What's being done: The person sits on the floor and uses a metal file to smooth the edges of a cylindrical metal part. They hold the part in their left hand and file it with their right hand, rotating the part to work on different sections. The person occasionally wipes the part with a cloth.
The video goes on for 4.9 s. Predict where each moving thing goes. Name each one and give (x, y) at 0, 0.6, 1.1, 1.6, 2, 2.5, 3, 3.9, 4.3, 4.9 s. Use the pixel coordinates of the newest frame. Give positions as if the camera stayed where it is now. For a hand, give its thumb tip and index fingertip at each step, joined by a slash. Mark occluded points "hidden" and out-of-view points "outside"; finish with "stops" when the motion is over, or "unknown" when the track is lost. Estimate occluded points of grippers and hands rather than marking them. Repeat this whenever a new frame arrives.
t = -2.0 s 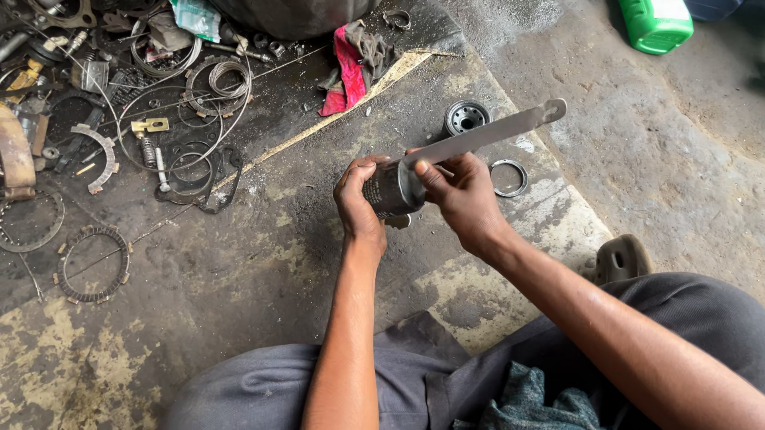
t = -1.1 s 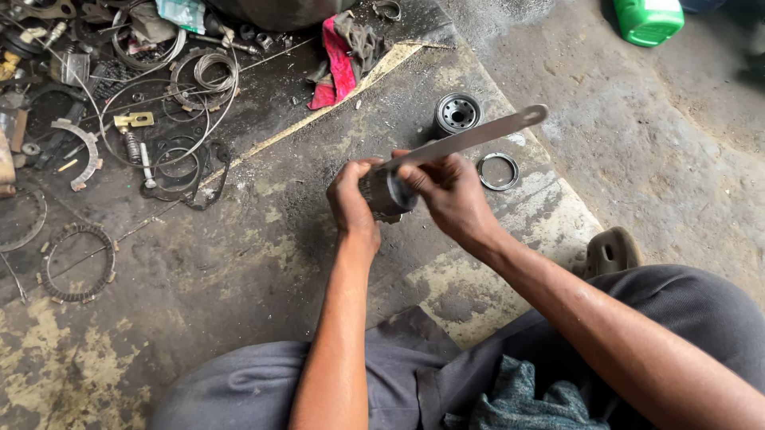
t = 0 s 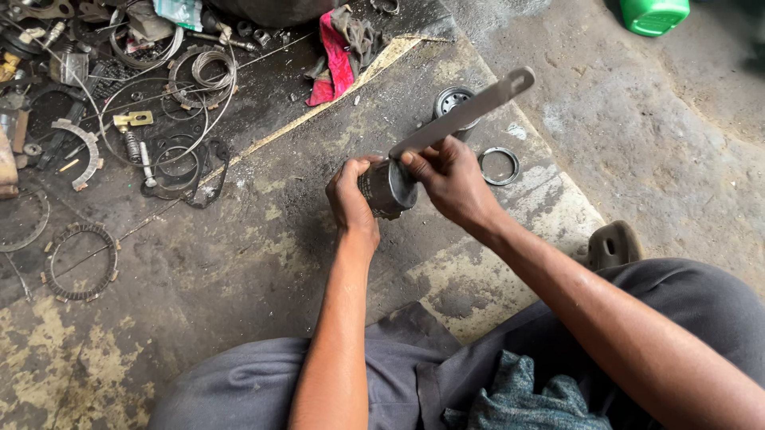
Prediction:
long flat metal file blade: (463, 115) (466, 122) (461, 123) (458, 128) (460, 128) (467, 128) (463, 130) (469, 125) (468, 122) (484, 130)
right hand: (403, 160)/(402, 152) (405, 159)/(405, 152) (402, 165)/(400, 159) (401, 163)/(401, 163) (404, 161)/(401, 163) (406, 157)/(405, 159) (405, 161)/(402, 159) (408, 157)/(407, 153) (405, 157)/(405, 154) (430, 153)/(424, 158)

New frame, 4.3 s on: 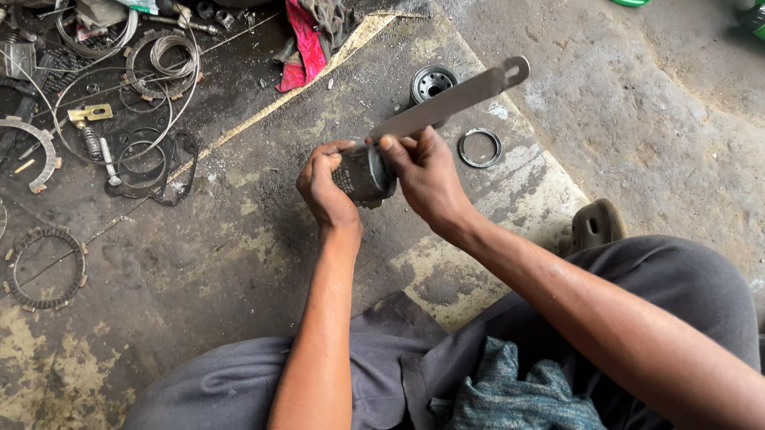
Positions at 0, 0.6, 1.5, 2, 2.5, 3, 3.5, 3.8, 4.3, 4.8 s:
long flat metal file blade: (448, 103) (466, 110) (452, 97) (445, 114) (433, 123) (444, 108) (445, 97) (443, 101) (436, 114) (460, 94)
left hand: (331, 159)/(347, 145) (327, 162)/(345, 137) (315, 137)/(330, 135) (323, 142)/(338, 145) (325, 148)/(336, 149) (331, 147)/(346, 152) (329, 149)/(340, 151) (327, 149)/(337, 150) (322, 151)/(336, 154) (344, 146)/(352, 135)
right hand: (383, 143)/(384, 139) (410, 138)/(404, 142) (385, 135)/(385, 131) (384, 153)/(383, 145) (382, 161)/(379, 146) (382, 148)/(384, 136) (384, 151)/(384, 143) (382, 152)/(385, 148) (378, 157)/(379, 148) (396, 136)/(395, 134)

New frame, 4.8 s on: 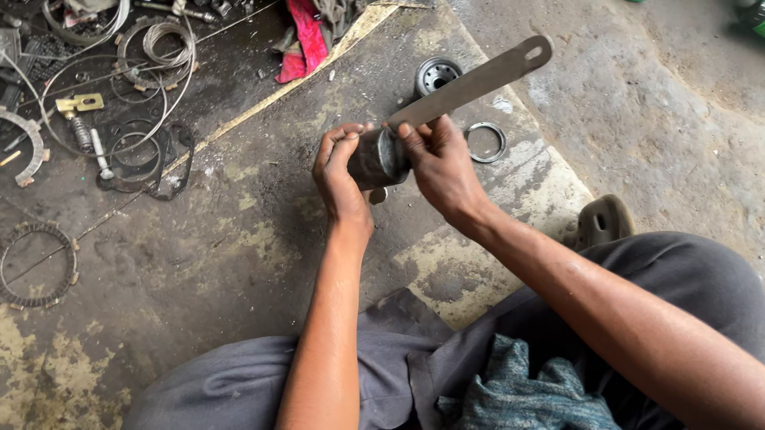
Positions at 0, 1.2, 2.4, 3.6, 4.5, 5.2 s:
black cylindrical metal canister: (378, 159) (367, 168) (369, 159) (367, 166) (367, 164) (361, 168)
long flat metal file blade: (467, 86) (447, 103) (454, 52) (439, 95) (503, 45) (464, 102)
left hand: (349, 138)/(356, 127) (333, 149)/(342, 144) (330, 145)/(329, 127) (329, 149)/(342, 137) (330, 150)/(343, 136) (320, 152)/(335, 139)
right hand: (402, 128)/(400, 127) (385, 145)/(384, 139) (407, 119)/(426, 100) (389, 144)/(389, 137) (433, 92)/(435, 84) (400, 135)/(402, 131)

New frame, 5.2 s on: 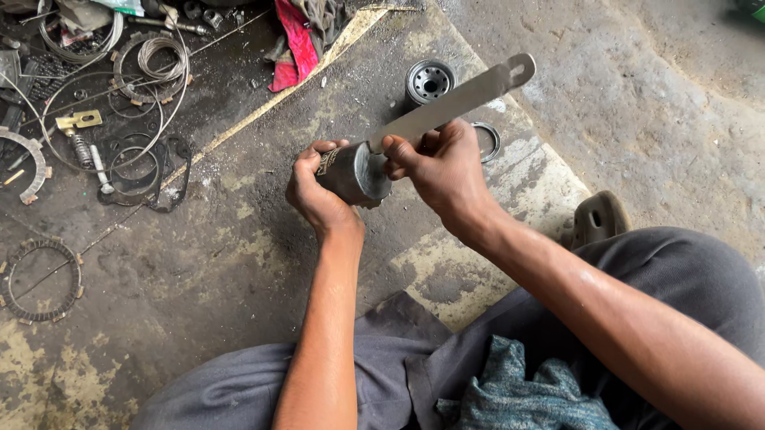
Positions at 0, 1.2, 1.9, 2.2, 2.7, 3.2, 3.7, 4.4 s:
long flat metal file blade: (452, 104) (456, 112) (459, 118) (462, 121) (468, 123) (471, 130) stops
right hand: (390, 139)/(391, 135) (390, 138)/(393, 135) (397, 140)/(404, 137) (402, 143)/(404, 141) (406, 144)/(405, 151) (412, 149)/(405, 153) (415, 154)/(406, 156) (410, 150)/(408, 153)

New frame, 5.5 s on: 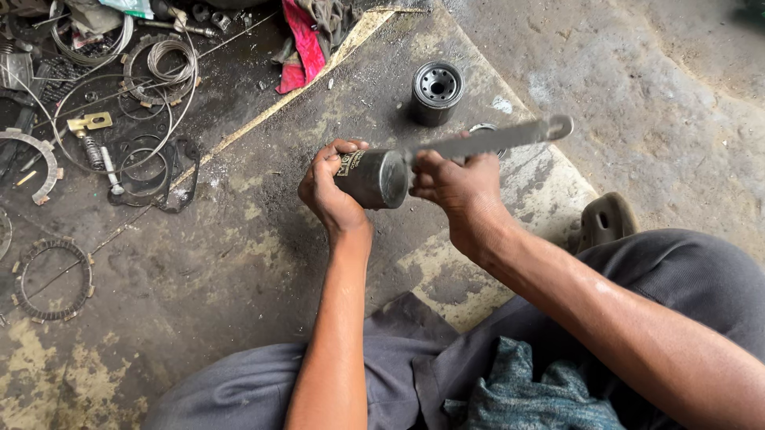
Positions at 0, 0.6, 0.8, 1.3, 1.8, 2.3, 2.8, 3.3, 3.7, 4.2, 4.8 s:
long flat metal file blade: (490, 141) (485, 148) (487, 142) (483, 138) (484, 135) (480, 133) (472, 127) (464, 120) (461, 134) (459, 121) (452, 120)
right hand: (421, 155)/(423, 156) (418, 157)/(422, 156) (416, 155)/(417, 155) (414, 155)/(419, 155) (416, 152)/(419, 153) (410, 158)/(417, 156) (407, 154)/(411, 155) (406, 151)/(405, 144) (396, 160)/(400, 158) (395, 157)/(397, 160) (392, 166)/(395, 161)

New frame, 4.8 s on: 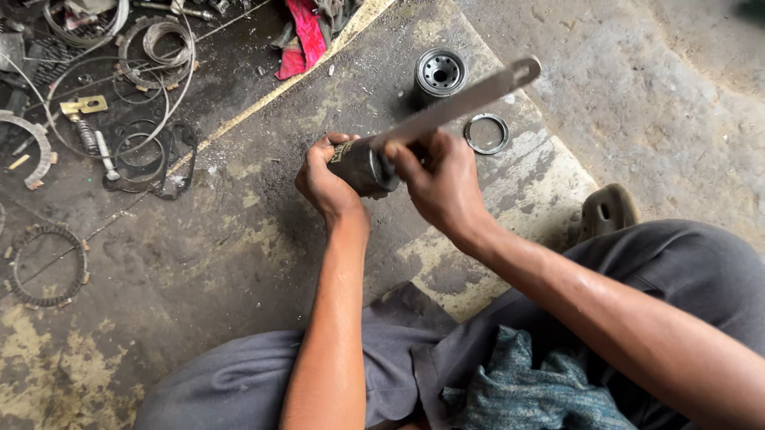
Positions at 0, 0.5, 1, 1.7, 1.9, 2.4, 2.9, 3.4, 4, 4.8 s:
black cylindrical metal canister: (362, 167) (344, 159) (352, 158) (349, 158) (348, 161) (348, 162) (344, 163) (348, 162) stops
long flat metal file blade: (455, 106) (416, 120) (449, 89) (441, 98) (441, 122) (439, 123) (432, 129) (437, 126) (433, 118) (433, 97)
left hand: (324, 146)/(342, 136) (297, 152)/(316, 135) (300, 151)/(323, 130) (303, 153)/(322, 134) (299, 156)/(318, 139) (300, 156)/(318, 139) (298, 157)/(317, 141) (302, 155)/(320, 137) stops
right hand: (394, 152)/(396, 148) (388, 164)/(387, 157) (400, 136)/(402, 134) (390, 152)/(400, 149) (389, 158)/(397, 155) (394, 155)/(395, 152) (392, 159)/(393, 156) (391, 154)/(393, 152) (387, 163)/(390, 160) (397, 151)/(400, 149)

